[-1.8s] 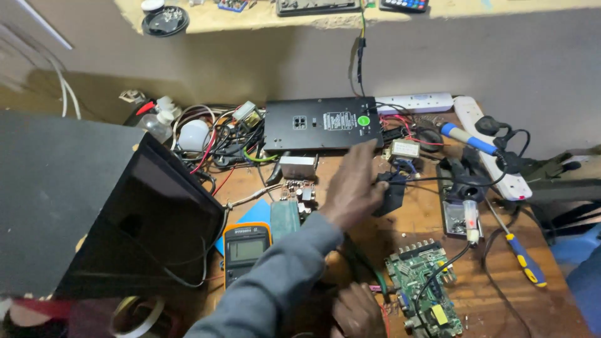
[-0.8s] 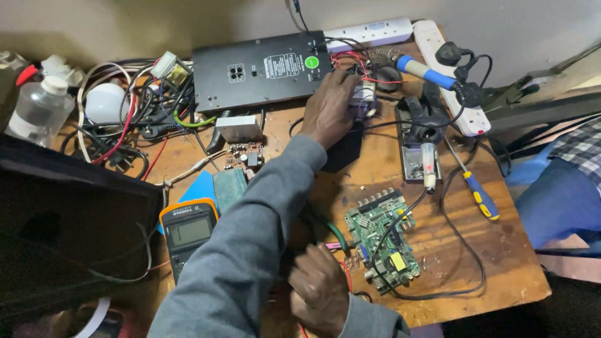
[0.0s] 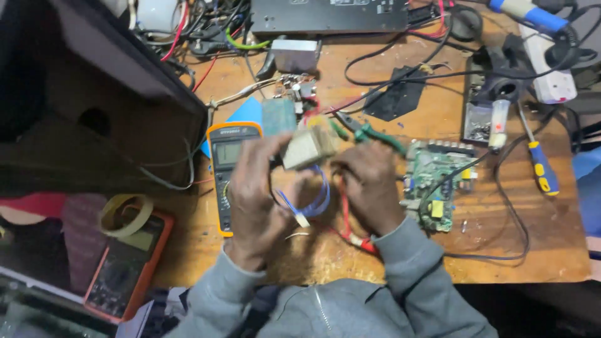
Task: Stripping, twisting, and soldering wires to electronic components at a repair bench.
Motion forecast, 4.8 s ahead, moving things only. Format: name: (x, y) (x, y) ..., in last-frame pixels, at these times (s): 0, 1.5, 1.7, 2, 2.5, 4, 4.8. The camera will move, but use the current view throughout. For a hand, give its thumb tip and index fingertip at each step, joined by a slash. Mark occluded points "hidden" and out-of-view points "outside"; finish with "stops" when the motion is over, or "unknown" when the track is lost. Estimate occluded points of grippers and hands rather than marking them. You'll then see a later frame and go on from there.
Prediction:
green-handled needle-nose pliers: (364, 133) (370, 125) (392, 129) (405, 191) (401, 209) (343, 254) (346, 254)
small white connector with blue wire stub: (300, 219) (339, 194) (339, 194) (339, 194) (354, 220) (321, 276) hidden
right hand: (346, 169)/(339, 168) (375, 141)/(385, 135) (401, 142)/(412, 143) (398, 201)/(395, 192) (357, 223)/(364, 216) (339, 265)/(356, 267) (338, 268)/(351, 264)

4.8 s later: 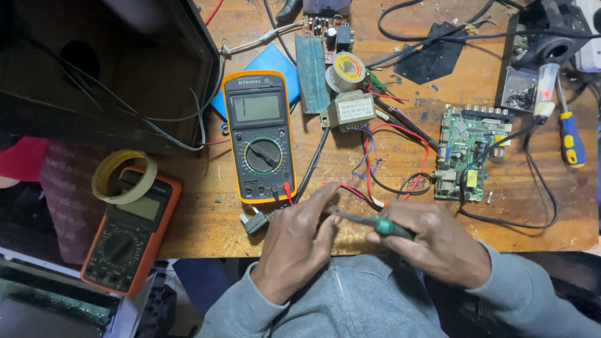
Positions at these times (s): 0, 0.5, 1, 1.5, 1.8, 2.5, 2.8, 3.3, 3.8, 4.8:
green-handled needle-nose pliers: (381, 225) (423, 179) (399, 166) stops
soldering iron with clear handle and red light: (547, 84) (547, 84) (547, 84) (551, 79) (553, 79) (562, 195) (485, 231) (445, 215) stops
left hand: (333, 221)/(342, 184) (356, 174)/(359, 164) (379, 175)/(374, 171) (380, 174)/(381, 167) (383, 175)/(382, 166) (358, 164)/(357, 165) (365, 169)/(363, 167) (378, 176)/(374, 176) (376, 176)/(373, 176) (374, 175)/(370, 180)
right hand: (372, 239)/(384, 236) (406, 196)/(410, 194) (401, 187)/(406, 177) (541, 81)/outside (559, 99)/(578, 96) (593, 193)/(534, 183) (467, 237)/(467, 196) (424, 215)/(436, 194) stops

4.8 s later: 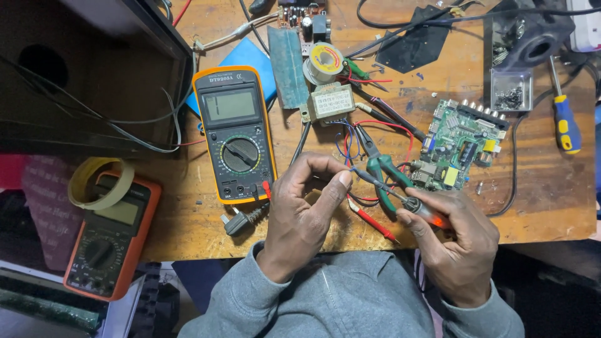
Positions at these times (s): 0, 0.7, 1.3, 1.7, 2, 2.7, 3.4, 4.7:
soldering iron with clear handle and red light: (425, 212) (446, 197) (415, 185) (460, 163) (429, 189) (425, 203) (427, 201) (450, 181)
left hand: (346, 174)/(344, 179) (366, 186)/(362, 183) (360, 180)/(361, 185) (327, 161)/(323, 135) (348, 152)/(351, 151) (351, 161)/(351, 163) (351, 162)/(352, 164) (359, 169)/(355, 174)
right hand: (400, 210)/(413, 191) (388, 187)/(430, 190) (418, 156)/(424, 152) (449, 159)/(453, 156) (429, 193)/(423, 172) (416, 202)/(409, 183) (420, 201)/(412, 183) (430, 184)/(435, 170)

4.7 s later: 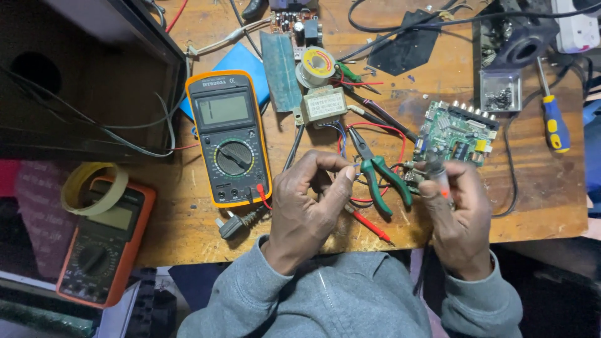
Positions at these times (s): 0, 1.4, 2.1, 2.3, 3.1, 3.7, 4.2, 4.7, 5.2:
soldering iron with clear handle and red light: (439, 180) (533, 128) (403, 184) (420, 187) (415, 203) (456, 156) (413, 182) (371, 157) (390, 184)
flat blue-green abrasive block: (280, 72) (280, 72) (287, 50) (230, 45) (324, 183) (239, 84) (227, 49) stops
solder wire spool with yellow label: (316, 67) (316, 67) (316, 67) (316, 67) (316, 67) (316, 67) (329, 64) (233, 163) (282, 241)
left hand: (350, 170)/(347, 175) (343, 189)/(347, 183) (268, 56)/(266, 42) (233, 86)/(250, 69) (328, 214)/(327, 156) (288, 127)/(219, 53) (339, 72)/(320, 42) (234, 149)/(235, 131) (314, 225)/(314, 229)
right hand: (421, 184)/(426, 170) (478, 119)/(500, 134) (417, 175)/(379, 182) (416, 195)/(418, 188) (411, 193)/(418, 185) (467, 153)/(467, 159) (373, 172)/(386, 168) (363, 161)/(367, 164) (344, 187)/(375, 199)

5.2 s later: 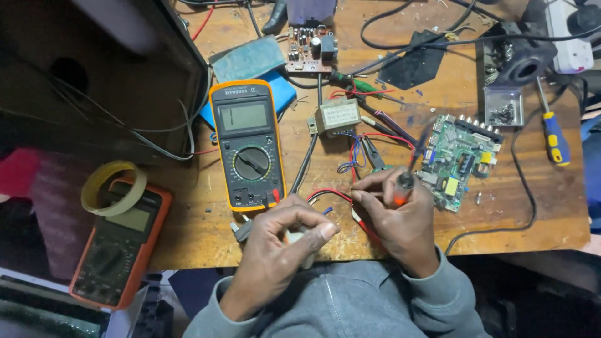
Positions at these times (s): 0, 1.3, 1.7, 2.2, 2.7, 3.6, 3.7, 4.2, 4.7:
soldering iron with clear handle and red light: (402, 190) (456, 211) (472, 209) (445, 227) (434, 226) (436, 225) (436, 224) (432, 226) (442, 206)
solder wire spool with yellow label: (299, 242) (332, 232) (335, 238) (330, 237) (330, 237) (334, 237) (335, 235) (333, 238) (330, 238)
left hand: (331, 227)/(330, 232) (368, 211)/(361, 222) (358, 212)/(348, 225) (353, 211)/(344, 222) (353, 209)/(343, 221) (354, 207)/(344, 220) (354, 207)/(343, 219) (352, 208)/(341, 220) (349, 209)/(337, 223)
right hand: (357, 192)/(388, 203) (386, 182)/(424, 215) (407, 202)/(442, 208) (426, 234)/(446, 215) (417, 235)/(434, 219) (419, 234)/(435, 217) (419, 233)/(436, 217) (415, 233)/(432, 217) (426, 213)/(440, 201)

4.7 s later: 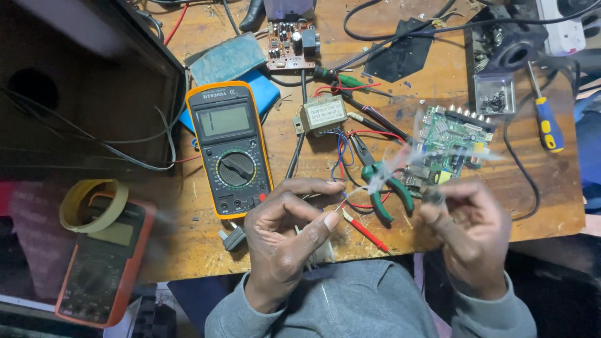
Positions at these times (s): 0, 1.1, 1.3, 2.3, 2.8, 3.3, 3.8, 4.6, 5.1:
soldering iron with clear handle and red light: (435, 202) (424, 212) (411, 220) (439, 239) (437, 238) (436, 238) (444, 221) (394, 198) (418, 199)
solder wire spool with yellow label: (316, 246) (346, 260) (348, 259) (339, 258) (339, 257) (337, 256) (334, 255) (301, 269) (304, 264)
left hand: (335, 214)/(324, 230) (373, 233)/(368, 244) (374, 232)/(366, 242) (364, 231)/(355, 242) (362, 229)/(354, 241) (361, 229)/(352, 240) (356, 230)/(350, 239) (306, 239)/(308, 248) (325, 241)/(321, 249)
right hand: (418, 211)/(432, 196) (395, 208)/(393, 207) (387, 218)/(387, 213) (433, 242)/(433, 230) (430, 241)/(431, 229) (430, 242)/(429, 230) (450, 223)/(442, 212) (348, 191)/(374, 197) (352, 203)/(397, 210)

